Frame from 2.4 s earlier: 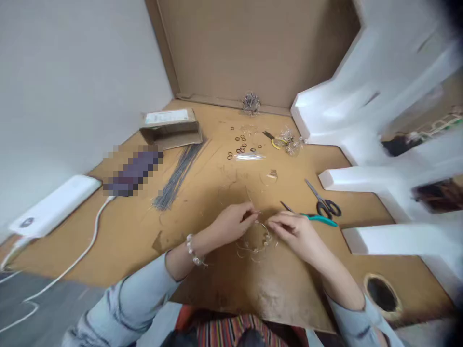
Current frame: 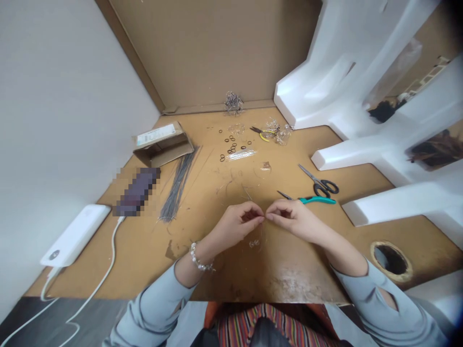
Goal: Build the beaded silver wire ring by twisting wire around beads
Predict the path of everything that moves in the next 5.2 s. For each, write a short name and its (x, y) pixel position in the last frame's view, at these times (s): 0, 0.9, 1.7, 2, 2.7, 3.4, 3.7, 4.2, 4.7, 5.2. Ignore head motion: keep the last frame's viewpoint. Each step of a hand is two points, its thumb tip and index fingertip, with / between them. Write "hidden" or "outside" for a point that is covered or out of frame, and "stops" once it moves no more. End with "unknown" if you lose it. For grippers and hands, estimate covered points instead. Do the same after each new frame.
beaded silver wire ring: (256, 234) (256, 216) (257, 216) (260, 217) (263, 214) (263, 213) (256, 220) stops
left hand: (265, 219)/(263, 219) (246, 202)/(243, 200) (253, 203)/(258, 205) (255, 209)/(263, 208) (256, 210)/(260, 211) (257, 214)/(257, 217) (251, 204)/(256, 205) (250, 206)/(253, 210) (247, 210)/(251, 214) (247, 209)/(248, 213)
right hand: (266, 216)/(268, 222) (264, 207)/(265, 218) (265, 203)/(267, 204) (265, 205)/(267, 205) (266, 210)/(267, 207) (264, 209)/(265, 204) (265, 211)/(265, 210) stops

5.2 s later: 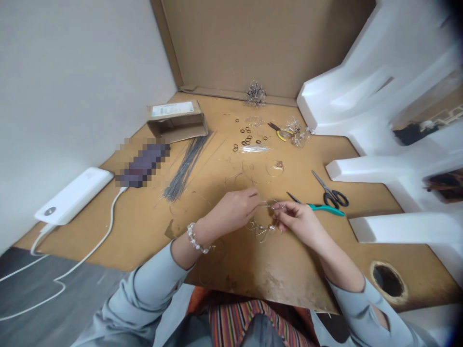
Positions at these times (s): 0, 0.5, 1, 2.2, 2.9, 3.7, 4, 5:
beaded silver wire ring: (263, 220) (264, 220) (266, 221) (272, 223) (272, 220) (272, 213) stops
right hand: (273, 213)/(272, 211) (275, 214)/(271, 212) (276, 213)/(271, 212) (276, 213)/(271, 214) (279, 211)/(274, 212) (283, 210)/(274, 204) (282, 213)/(271, 204) (278, 208)/(268, 203)

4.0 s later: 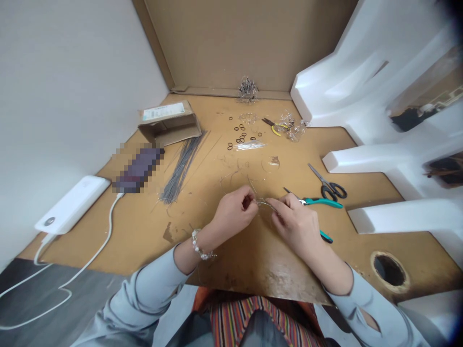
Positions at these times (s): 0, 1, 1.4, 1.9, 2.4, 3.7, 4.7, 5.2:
beaded silver wire ring: (266, 210) (267, 212) (259, 217) (255, 217) (255, 216) (250, 218) (250, 222) (247, 238)
teal-handled needle-nose pliers: (306, 201) (306, 201) (306, 201) (306, 201) (306, 201) (314, 221) (321, 210) (312, 231)
left hand: (252, 204)/(253, 205) (257, 201)/(259, 205) (259, 194)/(258, 200) (254, 188)/(255, 196) (255, 189)/(259, 194) (258, 194)/(262, 201) (251, 189)/(256, 196) (257, 207)/(260, 216)
right hand: (277, 209)/(266, 200) (274, 205)/(263, 200) (263, 210)/(258, 204) (265, 206)/(259, 208) (271, 208)/(265, 205) (332, 234)/(325, 217) (336, 222)/(330, 201) (340, 244)/(317, 223)

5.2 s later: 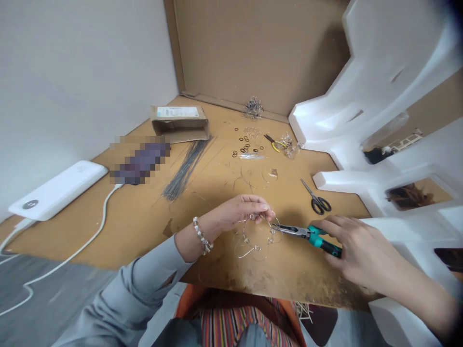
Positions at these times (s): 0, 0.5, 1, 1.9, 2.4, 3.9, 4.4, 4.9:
teal-handled needle-nose pliers: (309, 233) (320, 230) (303, 229) (304, 230) (309, 233) (307, 234) stops
left hand: (269, 208)/(270, 216) (269, 204)/(269, 213) (272, 209)/(273, 216) (274, 213)/(273, 222) stops
right hand: (329, 245)/(312, 228) (332, 241)/(325, 225) (323, 238)/(314, 226) (321, 236)/(315, 227) (323, 240)/(317, 230) (322, 241)/(319, 233) (323, 241)/(320, 235) (325, 247)/(319, 239)

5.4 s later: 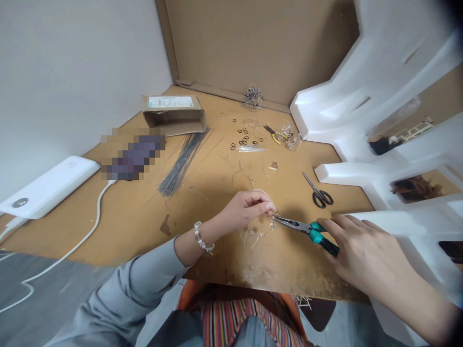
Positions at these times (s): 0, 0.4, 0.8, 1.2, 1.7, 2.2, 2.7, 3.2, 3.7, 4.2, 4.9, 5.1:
beaded silver wire ring: (259, 228) (260, 222) (264, 228) (263, 223) (263, 225) (264, 224) (270, 215) (269, 219) (270, 221) (271, 222) (272, 231) (272, 231)
teal-handled needle-nose pliers: (310, 229) (306, 228) (300, 221) (301, 226) (298, 225) (298, 227) (300, 226) (307, 224) (309, 228) (310, 230) (292, 208) (297, 210)
left hand: (274, 206)/(273, 215) (269, 197)/(269, 203) (272, 201)/(277, 206) (272, 199)/(277, 202) (274, 202)/(279, 207) (274, 204)/(282, 205) (271, 199)/(270, 205) (272, 203)/(271, 210) (272, 205)/(273, 209) (271, 200)/(270, 210) (280, 210)/(270, 219) (279, 212)/(273, 218)
right hand: (325, 238)/(323, 228) (320, 236)/(320, 228) (314, 227)/(312, 218) (314, 233)/(311, 224) (313, 235)/(304, 224) (310, 236)/(305, 224) (310, 239)/(304, 228) (318, 236)/(316, 225) (318, 241)/(318, 231) (321, 243)/(318, 232) (293, 219)/(285, 207) (294, 218)/(289, 207)

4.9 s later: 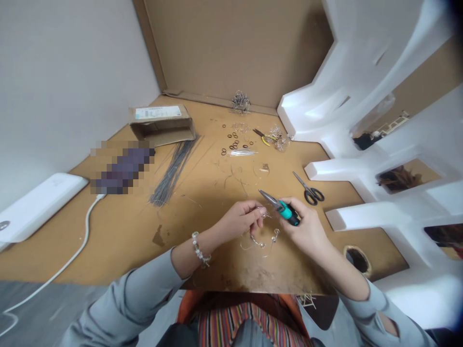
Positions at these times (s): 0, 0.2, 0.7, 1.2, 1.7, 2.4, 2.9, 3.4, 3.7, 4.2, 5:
beaded silver wire ring: (263, 232) (264, 232) (267, 232) (268, 234) (265, 230) (262, 221) (259, 224) stops
teal-handled needle-nose pliers: (282, 207) (286, 209) (298, 211) (298, 212) (300, 211) (296, 224) (294, 225) (295, 222) stops
left hand: (269, 211)/(262, 220) (270, 213)/(264, 219) (268, 215)/(265, 222) (269, 218)/(266, 224) (267, 211)/(263, 219) (260, 206)/(261, 212) (261, 207)/(257, 211) (261, 200)/(255, 212) stops
right hand: (283, 218)/(275, 207) (284, 217)/(279, 207) (284, 213)/(283, 208) (287, 217)/(284, 210) (288, 215)/(290, 207) (300, 232)/(303, 222) (297, 232)/(298, 219) (297, 230)/(297, 215) (297, 229)/(298, 214) (301, 224)/(300, 210) (297, 228)/(299, 212)

